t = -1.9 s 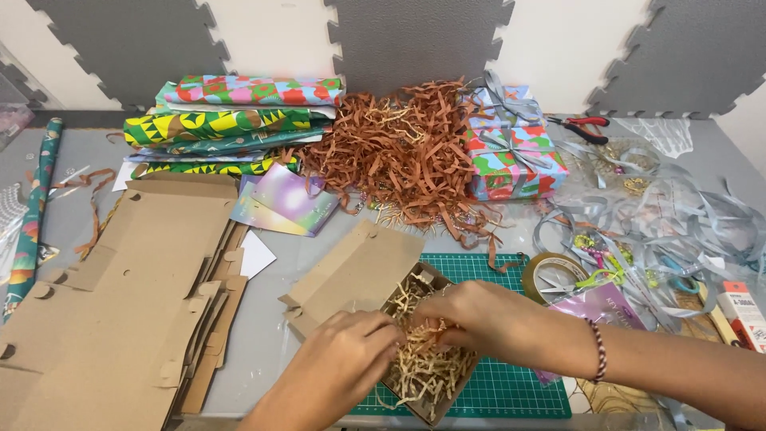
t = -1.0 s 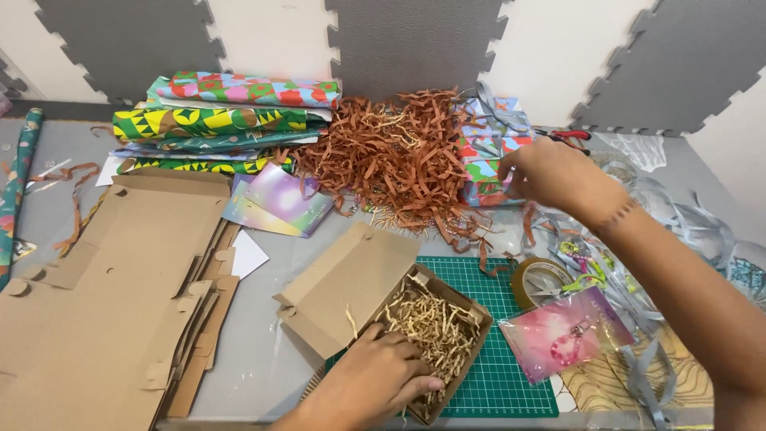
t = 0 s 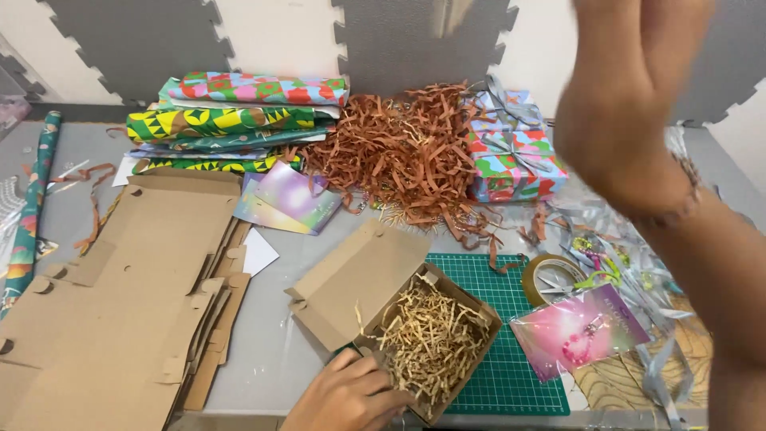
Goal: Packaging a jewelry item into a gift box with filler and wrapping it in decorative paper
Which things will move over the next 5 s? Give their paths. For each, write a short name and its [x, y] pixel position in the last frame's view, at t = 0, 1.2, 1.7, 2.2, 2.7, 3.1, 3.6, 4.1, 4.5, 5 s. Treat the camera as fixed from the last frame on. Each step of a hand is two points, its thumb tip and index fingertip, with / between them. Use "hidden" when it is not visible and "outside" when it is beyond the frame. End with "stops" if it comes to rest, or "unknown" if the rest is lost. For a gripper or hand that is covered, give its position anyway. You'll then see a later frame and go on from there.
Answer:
small brown cardboard gift box: [413, 326] [413, 326] [413, 326] [413, 326] [413, 326] [413, 326] [413, 326] [401, 327] [400, 337] [399, 331]
pink jewelry card in clear sleeve: [578, 332] [578, 332] [578, 332] [578, 332] [578, 332] [578, 332] [611, 336] [442, 377] [421, 366] [432, 347]
tuft of beige crinkled paper filler: hidden [388, 101] outside outside hidden hidden hidden hidden hidden hidden
left hand: [403, 400]/[410, 396] [392, 376]/[402, 352] [388, 364]/[402, 344] [410, 352]/[405, 291] [392, 339]/[397, 332] [447, 366]/[442, 330] [428, 370]/[439, 334] [372, 378]/[337, 329] [363, 373]/[344, 335] [365, 372]/[347, 335]
right hand: [542, 24]/[460, 95] [406, 101]/[406, 112] outside [428, 394]/[408, 393] [507, 311]/[459, 295] [568, 298]/[555, 281] [608, 315]/[605, 313] [469, 310]/[442, 327] [419, 308]/[414, 323] [438, 280]/[428, 271]

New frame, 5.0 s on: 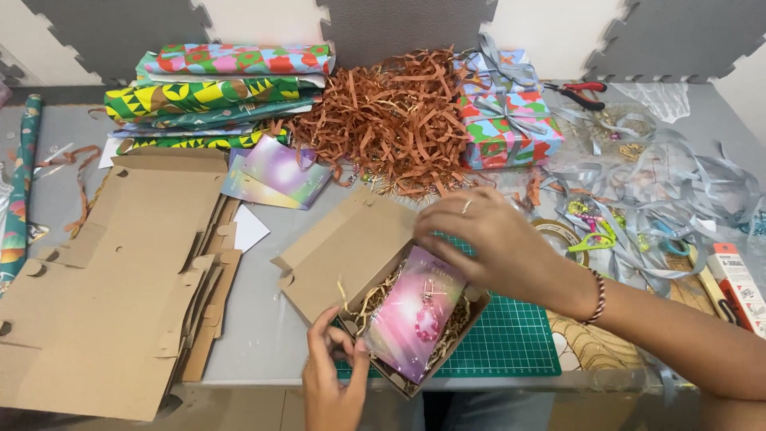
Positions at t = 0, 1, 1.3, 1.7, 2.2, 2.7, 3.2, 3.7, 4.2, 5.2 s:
small brown cardboard gift box: [393, 302] [402, 303] [400, 295] [415, 299] [424, 317] [421, 295] [385, 288] [400, 291] [397, 294] [406, 299]
pink jewelry card in clear sleeve: [415, 312] [411, 323] [412, 321] [424, 321] [431, 333] [440, 346] [401, 327] [415, 337] [421, 336] [435, 340]
left hand: [359, 342]/[340, 308] [339, 318]/[323, 300] [327, 286]/[296, 256] [352, 295]/[325, 254] [363, 371]/[386, 355] [344, 182]/[348, 135] [407, 168]/[434, 164] [429, 213]/[430, 194] [419, 196]/[418, 183] [431, 214]/[433, 192]
right hand: [425, 248]/[415, 240] [443, 228]/[438, 231] [440, 226]/[432, 207] [484, 243]/[475, 215] [511, 326]/[500, 321] [490, 176]/[475, 158] [442, 183]/[429, 167] [440, 182]/[435, 179] [429, 184]/[426, 183] [431, 206]/[408, 169]

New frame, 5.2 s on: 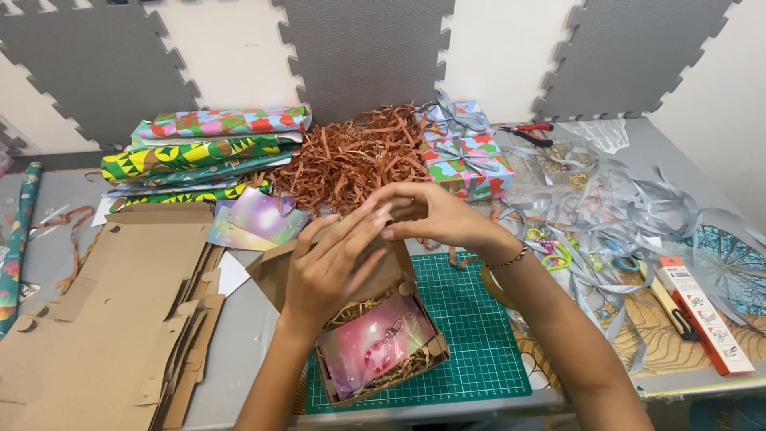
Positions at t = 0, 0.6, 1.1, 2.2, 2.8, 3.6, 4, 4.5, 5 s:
small brown cardboard gift box: [369, 321] [392, 287] [387, 309] [393, 302] [391, 303] [389, 289] stops
pink jewelry card in clear sleeve: [377, 345] [398, 308] [390, 336] [387, 342] [385, 343] [401, 325] [393, 327] [392, 328] [389, 332]
left hand: [382, 242]/[377, 222] [302, 251]/[300, 250] [304, 260]/[308, 264] [316, 272]/[315, 281] [319, 275]/[312, 277] [316, 271]/[312, 279] [311, 278]/[308, 282] [313, 275]/[303, 285] [318, 285]/[310, 290]
right hand: [381, 235]/[363, 205] [425, 200]/[405, 176] [350, 260]/[353, 246] [334, 279]/[338, 280] [331, 281]/[335, 281] [333, 287]/[325, 275] [331, 279]/[328, 280] [327, 287]/[326, 286] [331, 288]/[328, 283]

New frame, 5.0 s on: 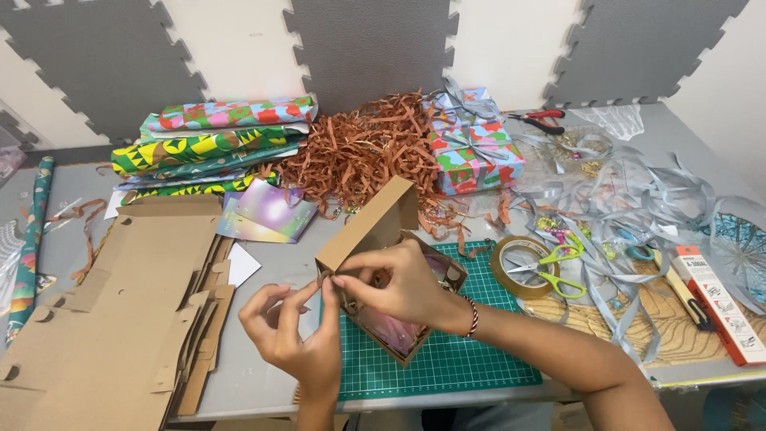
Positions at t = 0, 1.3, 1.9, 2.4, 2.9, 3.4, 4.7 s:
small brown cardboard gift box: [393, 278] [389, 283] [387, 281] [388, 281] [387, 282] [382, 286] [392, 296]
pink jewelry card in clear sleeve: [395, 323] [386, 325] [384, 324] [382, 323] [381, 322] [380, 312] hidden
left hand: [323, 277]/[315, 281] [321, 284]/[319, 292] [325, 284]/[309, 285] [329, 282]/[319, 287] [319, 283]/[318, 292] [317, 266]/[309, 266] [335, 329]/[332, 331]
right hand: [336, 280]/[333, 274] [336, 282]/[334, 281] [339, 279]/[336, 270] [339, 279]/[336, 270] [341, 274]/[337, 269] [344, 261]/[352, 272] [464, 303]/[447, 286]

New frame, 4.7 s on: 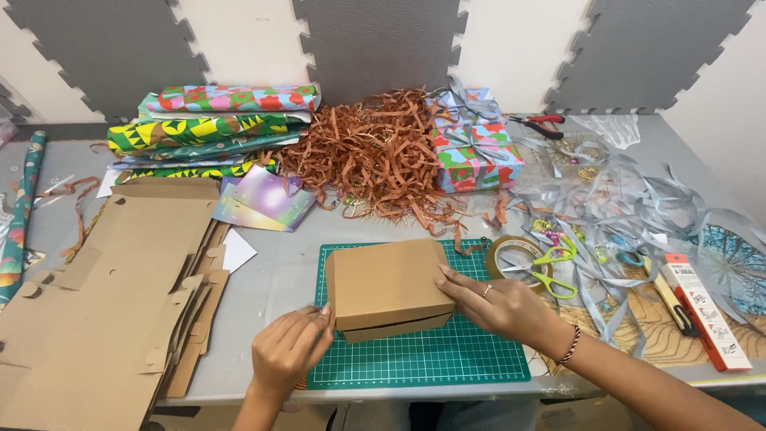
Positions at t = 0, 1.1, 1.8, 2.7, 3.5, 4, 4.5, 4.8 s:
left hand: [331, 318]/[327, 319] [355, 355]/[330, 328] [342, 352]/[334, 342] [340, 349]/[339, 346] [342, 307]/[313, 271] [323, 290]/[317, 257] [308, 289]/[295, 257] [331, 287]/[324, 254]
right hand: [459, 298]/[444, 280] [454, 324]/[443, 299] [443, 336]/[438, 305] [440, 331]/[436, 304] [427, 293]/[431, 251] [438, 273]/[437, 243] [460, 261]/[457, 237] [438, 280]/[419, 268]

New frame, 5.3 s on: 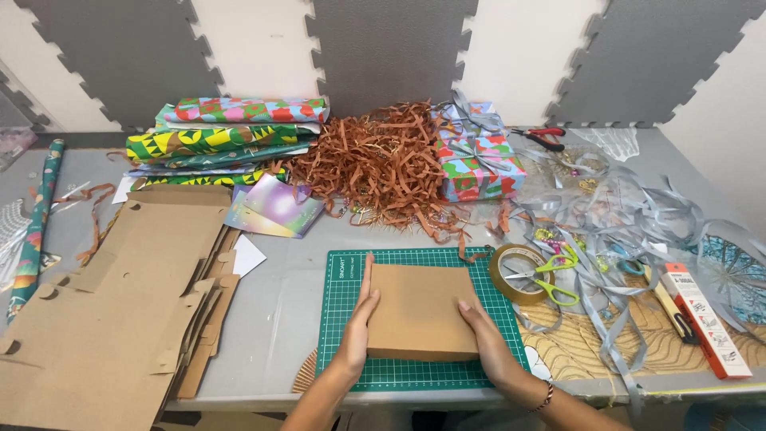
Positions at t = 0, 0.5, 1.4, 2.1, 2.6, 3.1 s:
small brown cardboard gift box: [420, 311] [428, 311] [416, 314] [630, 377] [626, 386] [520, 352]
red, green and blue floral wrapping paper: [250, 110] [250, 110] outside [424, 283] [458, 352] [445, 350]
left hand: [372, 286]/[367, 254] [318, 161]/[316, 155] [209, 8]/outside [379, 205]/[334, 112] [458, 336]/[434, 277] [405, 371]/[417, 304]
right hand: [465, 301]/[461, 282] [484, 303]/[474, 269] [434, 357]/[446, 293] outside/[648, 365] outside/[705, 399] [576, 399]/[553, 359]

